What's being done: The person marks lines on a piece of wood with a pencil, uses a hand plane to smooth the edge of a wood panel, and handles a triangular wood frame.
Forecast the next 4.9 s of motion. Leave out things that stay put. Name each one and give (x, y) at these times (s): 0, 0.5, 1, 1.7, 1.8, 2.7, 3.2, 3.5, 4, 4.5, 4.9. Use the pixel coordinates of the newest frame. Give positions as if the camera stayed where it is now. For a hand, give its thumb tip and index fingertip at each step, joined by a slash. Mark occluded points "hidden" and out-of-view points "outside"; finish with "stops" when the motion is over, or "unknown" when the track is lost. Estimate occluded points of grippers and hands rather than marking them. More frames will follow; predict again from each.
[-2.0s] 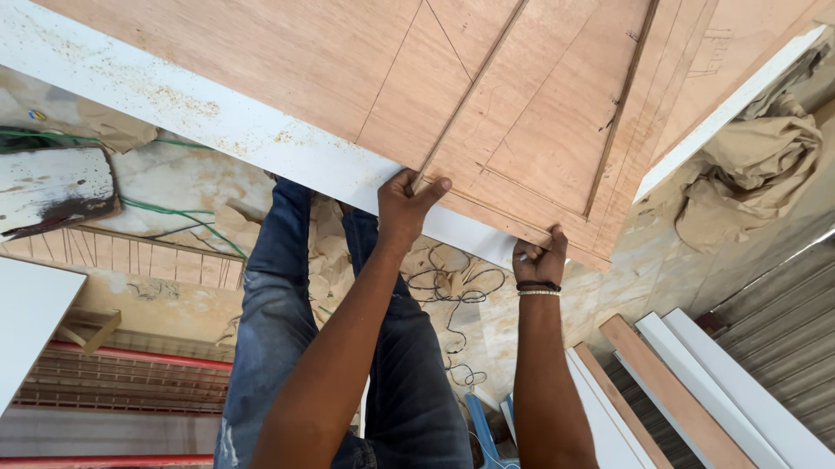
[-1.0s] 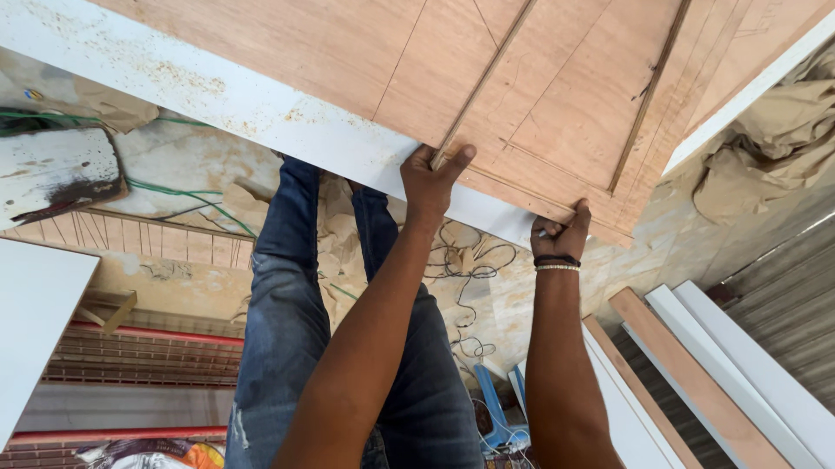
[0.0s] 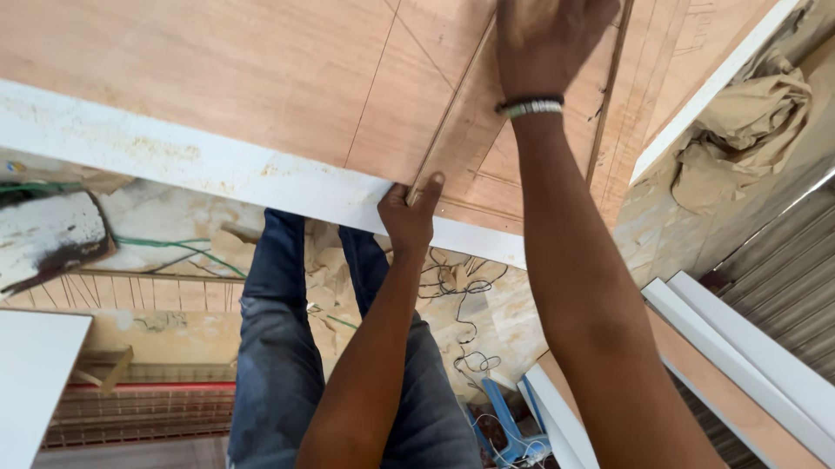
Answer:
triangular plywood frame: (480, 98) (471, 105) (484, 80) (514, 32) (513, 35) (509, 75) (499, 83) (497, 84) (496, 81) stops
blue pencil: hidden hidden hidden (647, 225) (649, 223) (664, 218) (520, 210) (517, 207) (518, 203) (517, 195) (516, 190)
left hand: (440, 177)/(433, 177) (439, 173)/(433, 170) (443, 177)/(437, 178) (445, 170)/(441, 167) (445, 169)/(441, 169) (450, 162)/(448, 163) (447, 161)/(445, 161) (446, 162)/(443, 161) (446, 162)/(443, 158) (444, 160)/(445, 160) (453, 174)/(446, 161)

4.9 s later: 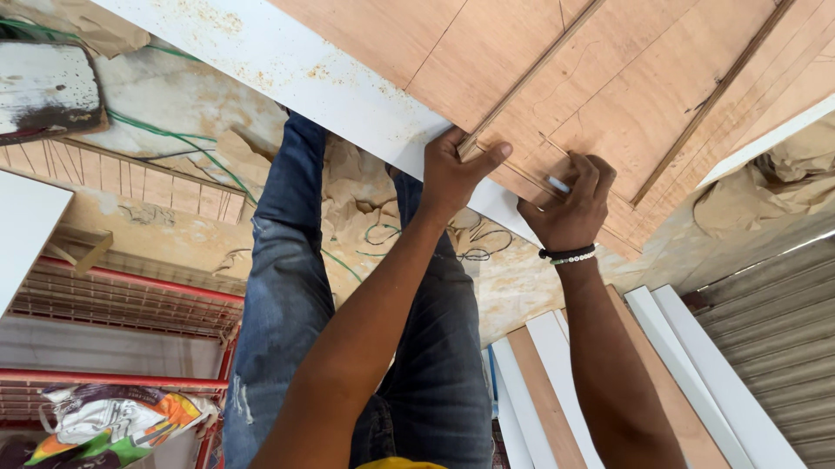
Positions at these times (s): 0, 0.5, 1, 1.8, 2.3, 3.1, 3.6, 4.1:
triangular plywood frame: (584, 55) (592, 64) (586, 66) (586, 74) (632, 27) outside outside outside
blue pencil: (558, 184) (566, 189) (566, 189) (567, 185) (596, 171) (626, 130) outside outside
left hand: (507, 148)/(500, 131) (512, 152)/(504, 140) (510, 153)/(502, 139) (517, 153)/(506, 137) (506, 156)/(479, 137) outside outside outside
right hand: (530, 193)/(572, 155) (534, 198)/(576, 160) (536, 200)/(574, 157) (530, 199)/(573, 157) (555, 184)/(603, 146) (597, 153)/(636, 100) outside outside

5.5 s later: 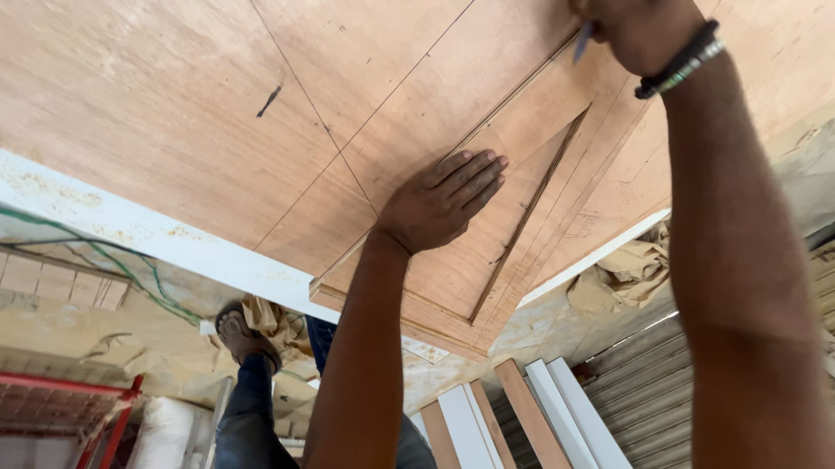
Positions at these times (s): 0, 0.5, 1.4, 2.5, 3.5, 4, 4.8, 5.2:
triangular plywood frame: (528, 120) (510, 117) (496, 246) (186, 257) outside hidden hidden hidden
blue pencil: (582, 42) (554, 232) (553, 279) outside hidden hidden hidden hidden
left hand: (471, 200)/(499, 170) (465, 215)/(485, 175) (427, 464)/(418, 440) (254, 418)/(238, 368) outside unknown
right hand: outside/(586, 19) (501, 244)/(574, 221) (493, 301)/(556, 261) outside unknown

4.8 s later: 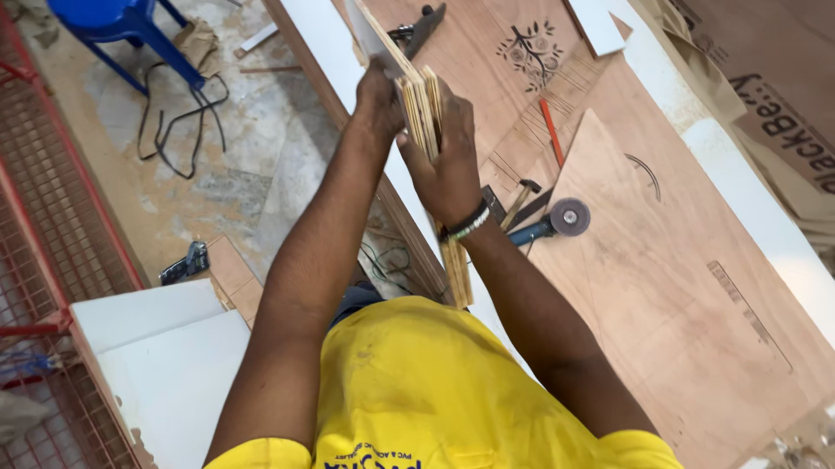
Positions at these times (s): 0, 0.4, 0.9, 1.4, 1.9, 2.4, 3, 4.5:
triangular plywood frame: (415, 111) (410, 108) (408, 108) (410, 112) (409, 110) (414, 132) (374, 105) (317, 51)
metal hand plane: (417, 33) (417, 33) (417, 33) (417, 33) (417, 33) (417, 33) (417, 33) (441, 23)
left hand: (374, 56)/(407, 54) (369, 63)/(399, 63) (367, 66)/(392, 68) (364, 68)/(388, 68) (361, 72)/(383, 73) (375, 85)/(413, 88) (369, 138)/(399, 147) (284, 75)/(285, 103)
right hand: (405, 143)/(435, 83) (395, 130)/(425, 68) (392, 130)/(425, 70) (396, 129)/(428, 72) (399, 133)/(427, 73) (408, 163)/(433, 97) (411, 237)/(406, 203) (406, 69)/(425, 54)

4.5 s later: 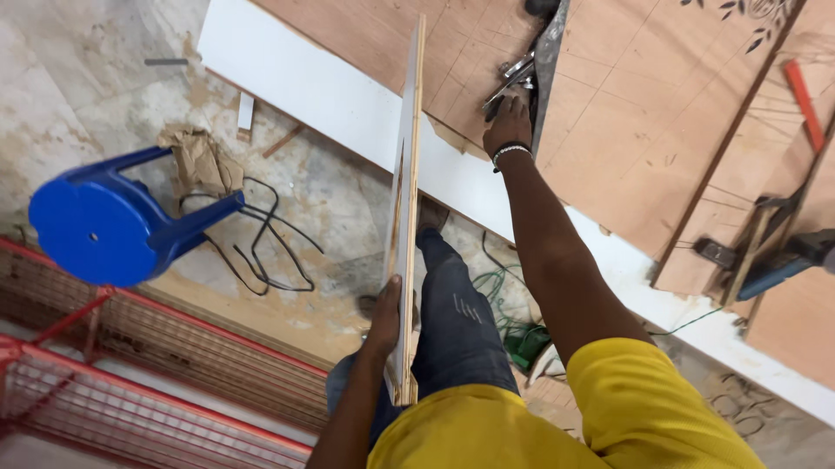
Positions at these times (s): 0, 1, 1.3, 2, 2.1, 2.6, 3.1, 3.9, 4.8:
triangular plywood frame: (408, 215) (393, 241) (393, 260) (398, 268) (400, 269) (402, 253) (398, 260) (403, 254) (408, 252)
metal hand plane: (532, 72) (501, 313) (462, 326) (402, 289) (406, 263) (430, 133) (425, 135) (425, 130) (415, 188)
left hand: (395, 275)/(410, 302) (373, 294)/(383, 321) (374, 305)/(384, 332) (383, 297)/(401, 319) (383, 301)/(399, 315) (382, 297)/(394, 320) (377, 299)/(390, 321) (394, 234)/(411, 254) (397, 231)/(406, 241)
right hand: (491, 133)/(508, 101) (508, 289)/(504, 296) (475, 299)/(472, 314) (419, 278)/(420, 280) (412, 268)/(414, 268) (429, 147)/(442, 149) (425, 158)/(430, 159) (433, 133)/(441, 136) (434, 212)/(441, 199)

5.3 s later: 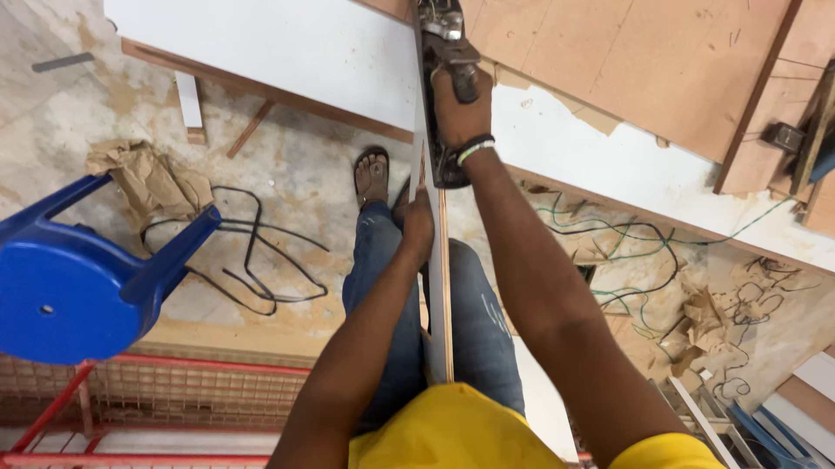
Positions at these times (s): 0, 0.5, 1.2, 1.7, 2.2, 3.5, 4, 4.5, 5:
triangular plywood frame: (437, 215) (437, 220) (441, 214) (430, 218) (430, 224) (429, 233) (423, 222) (430, 207) (424, 212)
metal hand plane: (447, 63) (453, 59) (461, 40) (460, 240) (454, 154) (460, 226) (459, 211) (466, 45) (459, 109)
left hand: (421, 188)/(437, 200) (421, 200)/(443, 210) (427, 197)/(443, 220) (425, 206)/(446, 217) (419, 200)/(439, 215) (437, 200)/(444, 203) (409, 183)/(437, 187) (412, 184)/(438, 194) (411, 190)/(436, 198)
right hand: (442, 70)/(440, 83) (446, 69)/(452, 76) (451, 38)/(454, 41) (463, 276)/(474, 239) (460, 196)/(468, 177) (472, 255)/(472, 237) (479, 269)/(487, 247) (466, 47)/(460, 60) (467, 149)/(456, 142)

